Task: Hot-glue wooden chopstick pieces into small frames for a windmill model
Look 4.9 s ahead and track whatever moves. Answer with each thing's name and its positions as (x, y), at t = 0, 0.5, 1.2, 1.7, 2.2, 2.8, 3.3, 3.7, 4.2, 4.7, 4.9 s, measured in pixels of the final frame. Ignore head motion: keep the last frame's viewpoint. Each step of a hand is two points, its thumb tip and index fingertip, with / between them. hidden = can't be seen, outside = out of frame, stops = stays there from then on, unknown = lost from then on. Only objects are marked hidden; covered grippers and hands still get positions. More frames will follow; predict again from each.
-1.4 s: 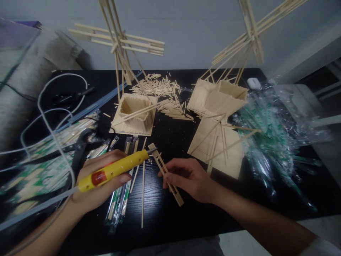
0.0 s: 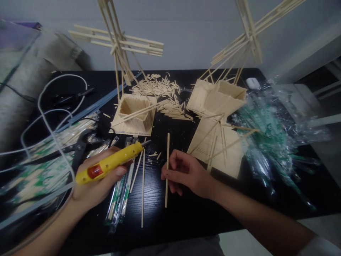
yellow hot glue gun: (110, 164) (121, 168) (118, 168) (114, 166) (110, 164) (117, 165) (126, 173) (122, 169) (112, 160) (111, 158) (111, 157)
left hand: (126, 165)/(128, 162) (137, 171)/(132, 170) (134, 166)/(126, 172) (130, 164)/(123, 171) (128, 161)/(117, 171) (133, 170)/(129, 167) (139, 176)/(137, 170) (136, 172)/(133, 168) (128, 162)/(128, 161) (123, 160)/(127, 163) (118, 160)/(126, 168)
right hand: (162, 175)/(176, 168) (160, 172)/(168, 165) (159, 173)/(159, 171) (159, 176)/(159, 173) (159, 175)/(159, 173) (160, 174)/(158, 174) (160, 176)/(158, 174) (161, 176)/(157, 174) (160, 176)/(158, 175) stops

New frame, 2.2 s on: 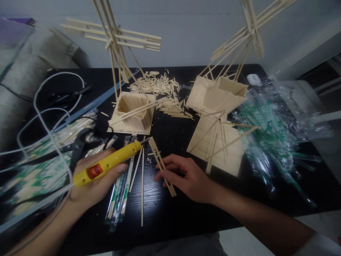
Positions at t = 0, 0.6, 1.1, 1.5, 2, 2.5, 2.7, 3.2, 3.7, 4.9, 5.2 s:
yellow hot glue gun: (108, 164) (116, 164) (125, 172) (120, 168) (110, 160) (109, 157) (109, 156) (105, 161) (105, 164) (119, 171) (115, 168)
left hand: (126, 160)/(115, 171) (132, 169)/(128, 167) (138, 175)/(136, 169) (135, 172)/(132, 167) (126, 162)/(126, 160) (122, 160)/(125, 162) (116, 159)/(124, 168) (121, 165)/(123, 163) (127, 163)/(124, 160) (136, 172)/(134, 167) (133, 168)/(132, 164)

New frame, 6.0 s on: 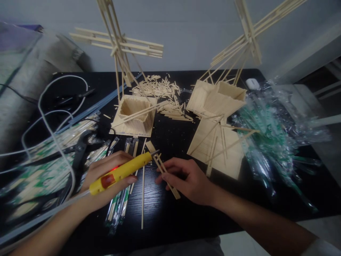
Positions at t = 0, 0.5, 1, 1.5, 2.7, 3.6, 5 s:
yellow hot glue gun: (121, 173) (119, 171) (121, 172) (120, 174) (123, 175) (120, 176) (114, 173)
narrow slotted chopstick frame: (163, 170) (163, 170) (165, 174) (165, 177) (174, 184) (170, 182) (168, 186)
right hand: (159, 176)/(158, 174) (158, 178)/(157, 176) (162, 170)/(156, 175) (162, 175)/(165, 173) (171, 178)/(163, 179) (162, 177)/(177, 170) (164, 179)/(164, 189)

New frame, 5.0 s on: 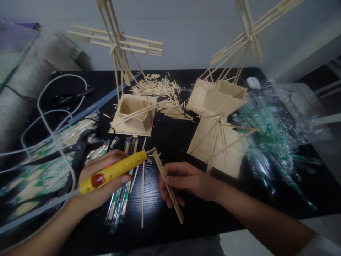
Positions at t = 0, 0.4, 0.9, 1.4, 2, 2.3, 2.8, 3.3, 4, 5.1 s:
yellow hot glue gun: (113, 172) (117, 174) (124, 177) (120, 170) (123, 172) (122, 173) (122, 170) (122, 169) (122, 172) (121, 169)
narrow slotted chopstick frame: (168, 185) (170, 187) (171, 188) (173, 188) (170, 186) (166, 181) (166, 181) (166, 181) (169, 186) (176, 195)
left hand: (132, 173)/(131, 169) (137, 178)/(135, 171) (139, 179)/(137, 173) (139, 175)/(136, 171) (139, 177)/(137, 171) (138, 176)/(136, 170) (137, 173)/(135, 170) (138, 172)/(136, 171) (139, 174)/(136, 173) (136, 171)/(134, 168)
right hand: (164, 178)/(164, 188) (167, 178)/(165, 188) (168, 176)/(166, 186) (170, 175)/(168, 185) (166, 174)/(165, 183) (161, 175)/(162, 183) (161, 175)/(162, 182) (161, 175)/(161, 182) (165, 175)/(164, 184) (172, 179)/(170, 190)

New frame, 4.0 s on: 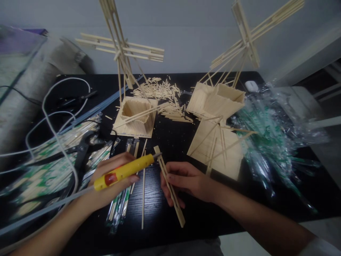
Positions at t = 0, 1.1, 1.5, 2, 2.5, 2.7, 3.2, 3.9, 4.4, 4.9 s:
yellow hot glue gun: (124, 172) (122, 169) (119, 171) (116, 174) (120, 180) (123, 184) (119, 172) (128, 175) (123, 170) (125, 171)
narrow slotted chopstick frame: (169, 186) (177, 196) (176, 193) (175, 193) (174, 193) (173, 191) (166, 180) stops
left hand: (140, 174)/(137, 174) (138, 172)/(135, 169) (136, 174)/(136, 168) (134, 177)/(134, 169) (137, 185)/(136, 173) (139, 189)/(138, 178) (134, 173)/(134, 168) (140, 175)/(138, 171) stops
right hand: (165, 176)/(164, 185) (173, 179)/(170, 191) (174, 179)/(172, 191) (172, 181)/(170, 193) (171, 180)/(169, 192) (169, 179)/(168, 190) (160, 177)/(159, 183) stops

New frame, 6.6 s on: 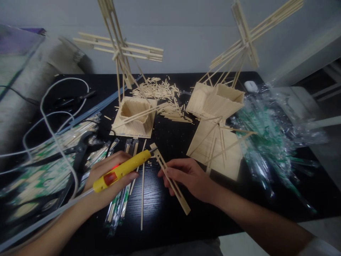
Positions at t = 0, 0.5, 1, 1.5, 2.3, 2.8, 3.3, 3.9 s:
yellow hot glue gun: (122, 171) (123, 173) (126, 174) (124, 168) (118, 166) (126, 178) (117, 165) (112, 160)
narrow slotted chopstick frame: (170, 178) (172, 180) (175, 180) (177, 180) (175, 176) (173, 173) (164, 175) (161, 179)
left hand: (137, 172)/(134, 169) (137, 174)/(136, 170) (140, 175)/(138, 169) (139, 171)/(136, 167) (134, 165)/(131, 163) (140, 181)/(136, 175) (132, 165)/(129, 165) (137, 161)/(128, 161)
right hand: (162, 170)/(159, 178) (166, 169)/(162, 178) (169, 172)/(167, 181) (169, 173)/(170, 181) (168, 170)/(169, 178) (167, 161)/(167, 173) (157, 177)/(158, 175) (156, 185)/(152, 183)

